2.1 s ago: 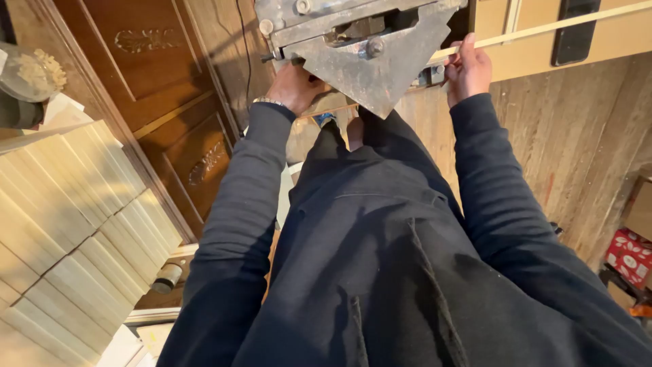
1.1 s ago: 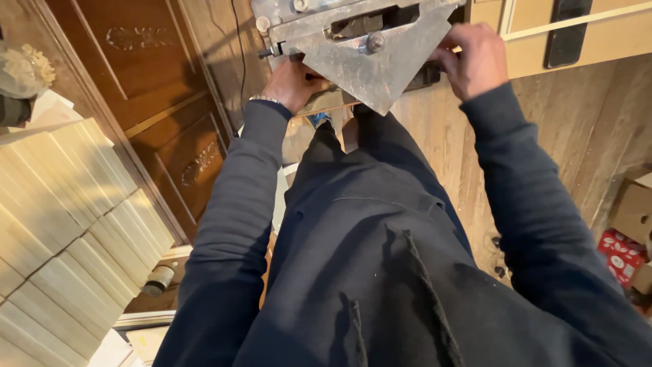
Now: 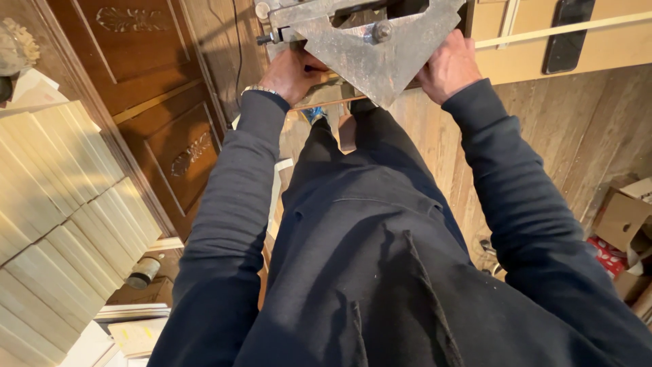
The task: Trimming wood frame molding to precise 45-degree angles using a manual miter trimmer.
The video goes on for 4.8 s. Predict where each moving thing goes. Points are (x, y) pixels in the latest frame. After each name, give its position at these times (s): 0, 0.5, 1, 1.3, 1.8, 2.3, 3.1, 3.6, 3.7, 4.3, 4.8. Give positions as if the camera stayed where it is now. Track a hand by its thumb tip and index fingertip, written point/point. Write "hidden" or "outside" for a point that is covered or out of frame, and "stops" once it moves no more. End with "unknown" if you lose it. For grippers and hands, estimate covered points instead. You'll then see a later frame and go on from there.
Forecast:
long wood molding strip: (530, 36) (535, 35) (530, 35) (529, 35) (528, 35) (526, 35) (348, 61) (349, 62) (347, 66) (479, 32) (483, 32)
left hand: (323, 78)/(325, 68) (327, 76)/(322, 69) (328, 75)/(320, 67) (326, 74)/(322, 66) (326, 75)/(323, 68) (322, 74)/(325, 64) (324, 67)/(324, 55) (327, 67)/(325, 55) (327, 68)/(326, 58) (335, 69)/(327, 60) (335, 70)/(323, 58)
right hand: (418, 64)/(416, 44) (414, 70)/(408, 52) (406, 77)/(403, 56) (403, 76)/(401, 60) (404, 71)/(402, 59) (399, 76)/(398, 47) (410, 80)/(405, 57) (408, 67)/(406, 59) (411, 67)/(405, 59) (413, 64)/(410, 39) (416, 63)/(408, 48)

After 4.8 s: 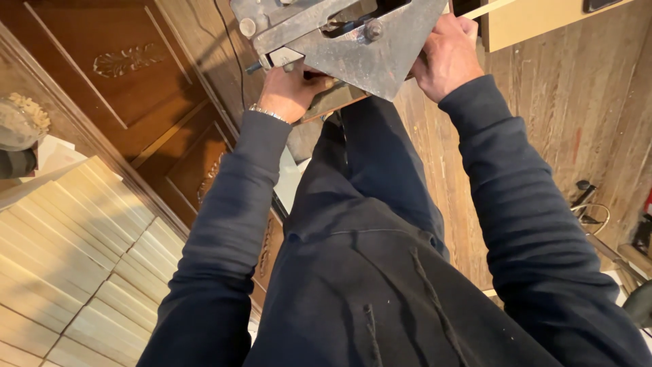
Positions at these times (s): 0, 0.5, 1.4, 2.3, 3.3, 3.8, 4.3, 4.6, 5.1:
long wood molding strip: (487, 9) (480, 13) (482, 16) (494, 18) (525, 21) (550, 20) (555, 18) (535, 23) outside
short mitered molding piece: hidden (339, 79) (342, 78) (340, 83) (336, 90) (342, 94) stops
left hand: (330, 82)/(317, 71) (330, 82)/(326, 72) (331, 82)/(326, 69) (328, 87)/(326, 77) (326, 96)/(322, 87) (332, 101)/(328, 90) stops
right hand: (416, 58)/(404, 43) (417, 56)/(403, 42) (409, 64)/(403, 40) (408, 65)/(405, 40) (397, 79)/(392, 60) (423, 51)/(422, 42) (434, 49)/(434, 37) (411, 95)/(408, 68) (359, 97)/(370, 101)

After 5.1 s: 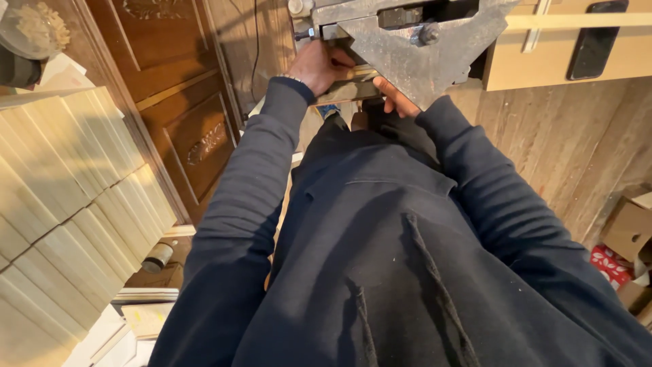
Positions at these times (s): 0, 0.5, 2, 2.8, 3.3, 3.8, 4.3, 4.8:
long wood molding strip: (545, 21) (548, 17) (543, 18) (527, 46) (524, 45) (522, 44) (520, 43) (523, 32)
short mitered molding piece: (359, 71) (359, 72) hidden (311, 79) (301, 82) (306, 78) (332, 77) (337, 72)
left hand: (348, 73)/(348, 63) (351, 74)/(349, 63) (346, 73)/(341, 62) (249, 103)/(237, 86) (264, 89)/(258, 82) (231, 88)/(229, 82) (326, 73)/(327, 65) (330, 74)/(334, 67)
right hand: (376, 77)/(383, 85) (380, 79)/(381, 81) (350, 94)/(356, 62) (347, 103)/(355, 66) (342, 110)/(346, 72) (346, 107)/(350, 67) (348, 102)/(355, 63) (349, 111)/(360, 65)

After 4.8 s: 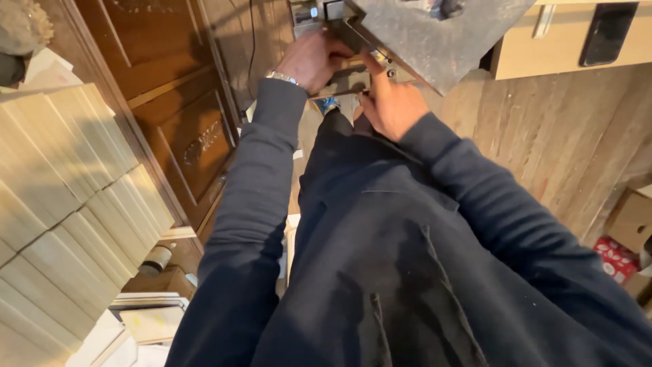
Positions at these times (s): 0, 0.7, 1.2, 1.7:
long wood molding strip: (557, 10) outside hidden hidden
short mitered molding piece: (351, 61) (358, 61) (360, 60) (365, 62)
right hand: (364, 103)/(376, 52) (439, 74)/(450, 48) (473, 29)/(486, 18) (502, 20)/(486, 16)

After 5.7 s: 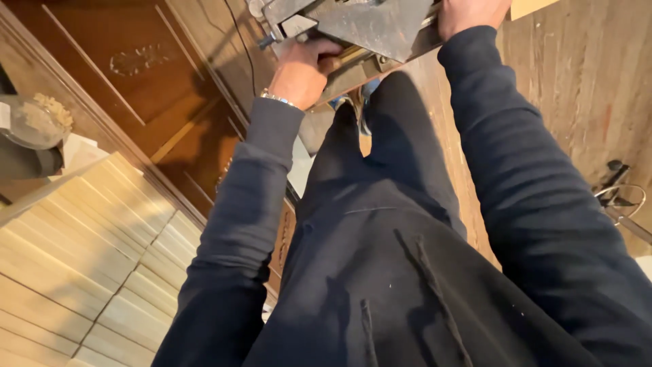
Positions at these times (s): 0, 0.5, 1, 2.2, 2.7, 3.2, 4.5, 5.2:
short mitered molding piece: (348, 54) (324, 67) (323, 80) (449, 183) (534, 80) (549, 68) (619, 49) outside
short mitered molding piece: hidden hidden hidden (429, 166) (480, 44) (495, 36) outside outside
small wood offcut: hidden hidden hidden (496, 17) (522, 121) (563, 125) hidden hidden
left hand: (334, 57)/(336, 48) (309, 82)/(312, 67) (308, 91)/(313, 80) (432, 208)/(454, 188) (567, 54)/(595, 12) (584, 29)/outside (634, 66)/(578, 75) (645, 15)/(631, 4)

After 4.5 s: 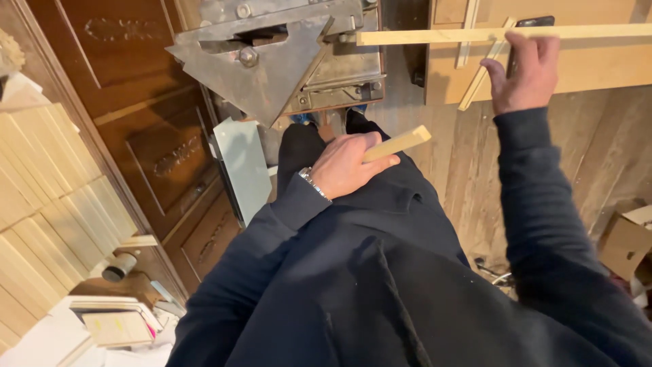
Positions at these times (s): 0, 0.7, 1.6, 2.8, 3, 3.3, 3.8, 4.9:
long wood molding strip: (509, 35) (502, 71) (485, 124) (366, 99) (363, 95) (353, 100) (373, 85) (369, 81)
short mitered molding piece: (392, 146) (437, 133) (405, 167) (170, 120) (174, 118) (176, 120) (86, 122) (184, 117)
left hand: (396, 161)/(369, 156) (414, 127)/(407, 116) (373, 148)/(369, 150) (158, 122)/(155, 124) (160, 126)/(161, 124) (161, 125)/(161, 121) (63, 126)/(109, 133) (168, 133)/(175, 125)
right hand: (487, 66)/(512, 41) (470, 86)/(473, 68) (445, 143)/(469, 131) (382, 101)/(374, 94) (367, 98)/(369, 92) (306, 115)/(288, 94) (311, 101)/(301, 84) (307, 99)/(298, 88)

